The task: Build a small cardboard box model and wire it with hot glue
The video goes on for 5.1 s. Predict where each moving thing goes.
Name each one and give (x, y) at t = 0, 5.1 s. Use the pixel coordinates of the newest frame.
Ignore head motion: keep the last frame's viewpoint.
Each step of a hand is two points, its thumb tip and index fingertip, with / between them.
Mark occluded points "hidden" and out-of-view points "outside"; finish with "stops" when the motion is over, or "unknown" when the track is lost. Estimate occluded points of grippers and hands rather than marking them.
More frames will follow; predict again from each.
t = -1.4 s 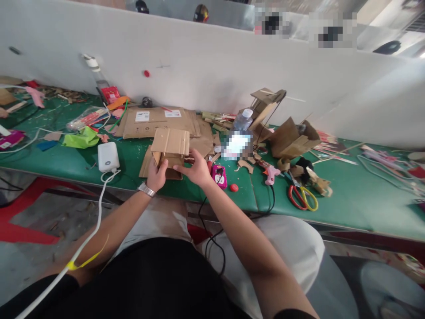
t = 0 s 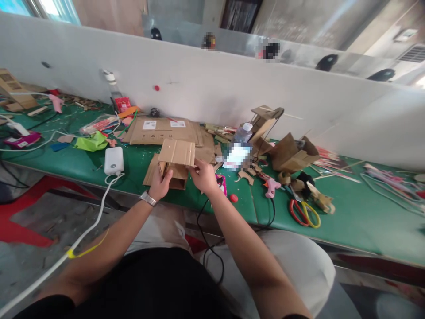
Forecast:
right hand: (190, 166)/(188, 168) (170, 181)/(168, 176)

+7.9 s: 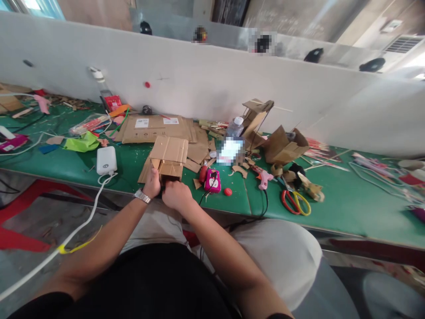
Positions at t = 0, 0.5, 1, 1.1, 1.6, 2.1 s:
left hand: (154, 170)/(159, 160) (153, 170)/(160, 165) (156, 169)/(160, 159) (165, 171)/(162, 159) (168, 169)/(164, 159) (162, 167)/(158, 159)

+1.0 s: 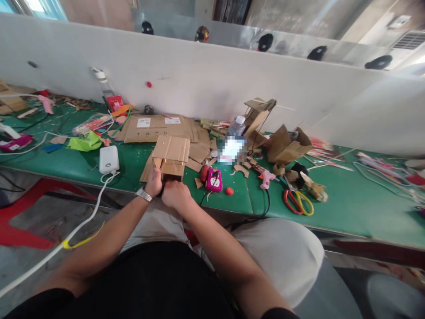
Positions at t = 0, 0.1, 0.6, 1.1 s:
left hand: (158, 169)/(162, 158) (167, 170)/(164, 158) (170, 168)/(166, 159) (163, 166)/(160, 159)

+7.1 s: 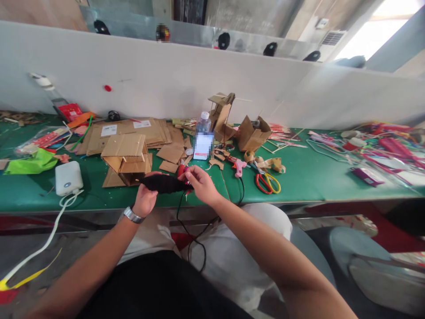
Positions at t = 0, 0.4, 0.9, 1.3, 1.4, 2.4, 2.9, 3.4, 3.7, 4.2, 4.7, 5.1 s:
black yarn spool: (163, 183) (174, 181) (177, 199) (163, 190) (163, 192) (164, 192) (164, 191) (164, 187) (162, 187) (166, 189) (163, 191) (162, 190)
left hand: (158, 190)/(158, 174) (163, 191)/(160, 174) (178, 214)/(181, 188) (162, 193)/(168, 180) (160, 192)/(168, 181) (158, 194)/(166, 179) (159, 191)/(167, 178) (160, 185)/(162, 175) (158, 184)/(163, 174) (165, 193)/(167, 181) (165, 190)/(167, 182) (162, 190)/(166, 178)
right hand: (184, 172)/(186, 177) (197, 161)/(199, 168) (183, 172)/(188, 177) (179, 165)/(183, 167) (182, 163)/(185, 164) (172, 178)/(174, 181) (175, 174)/(178, 177) (170, 191)/(166, 192) (179, 176)/(179, 179) (195, 159)/(197, 163) (231, 141)/(232, 146) (251, 136)/(252, 142)

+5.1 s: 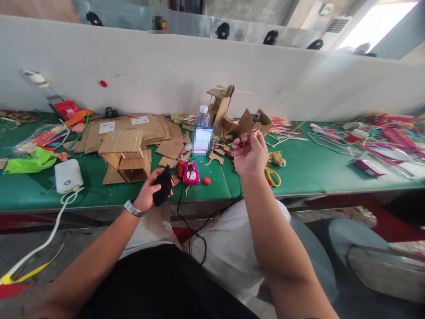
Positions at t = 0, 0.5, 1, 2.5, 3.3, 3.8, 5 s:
black yarn spool: (162, 186) (168, 200) (165, 210) (124, 218) (122, 215) (110, 205) (62, 190)
left hand: (162, 186)/(166, 174) (168, 205)/(176, 191) (168, 217)/(175, 199) (114, 208)/(135, 194) (113, 202)/(133, 192) (101, 200)/(119, 187) (71, 183)/(68, 181)
right hand: (251, 129)/(252, 135) (241, 132)/(243, 137) (238, 132)/(239, 138) (143, 214)/(140, 204) (183, 187)/(185, 190) (220, 153)/(222, 158) (272, 137)/(279, 143)

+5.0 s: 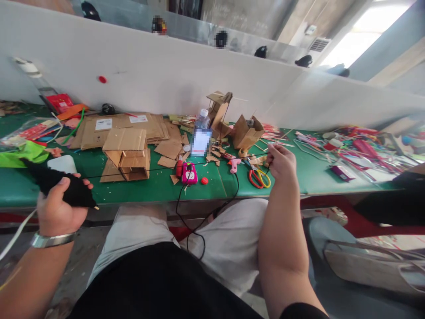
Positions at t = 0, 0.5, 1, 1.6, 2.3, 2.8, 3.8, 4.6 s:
black yarn spool: (63, 186) (114, 192) (131, 200) (149, 204) (140, 201) (141, 199) (132, 193) (98, 183)
left hand: (74, 179)/(69, 177) (125, 192)/(119, 184) (139, 198)/(137, 188) (151, 202)/(156, 193) (141, 196)/(147, 189) (152, 196)/(148, 190) (143, 188)/(139, 185) (113, 178)/(103, 176)
right hand: (266, 142)/(271, 147) (242, 155)/(245, 155) (223, 148)/(221, 152) (168, 199)/(171, 202) (188, 184)/(190, 187) (188, 183)/(191, 187) (201, 176)/(206, 179) (224, 156)/(225, 168)

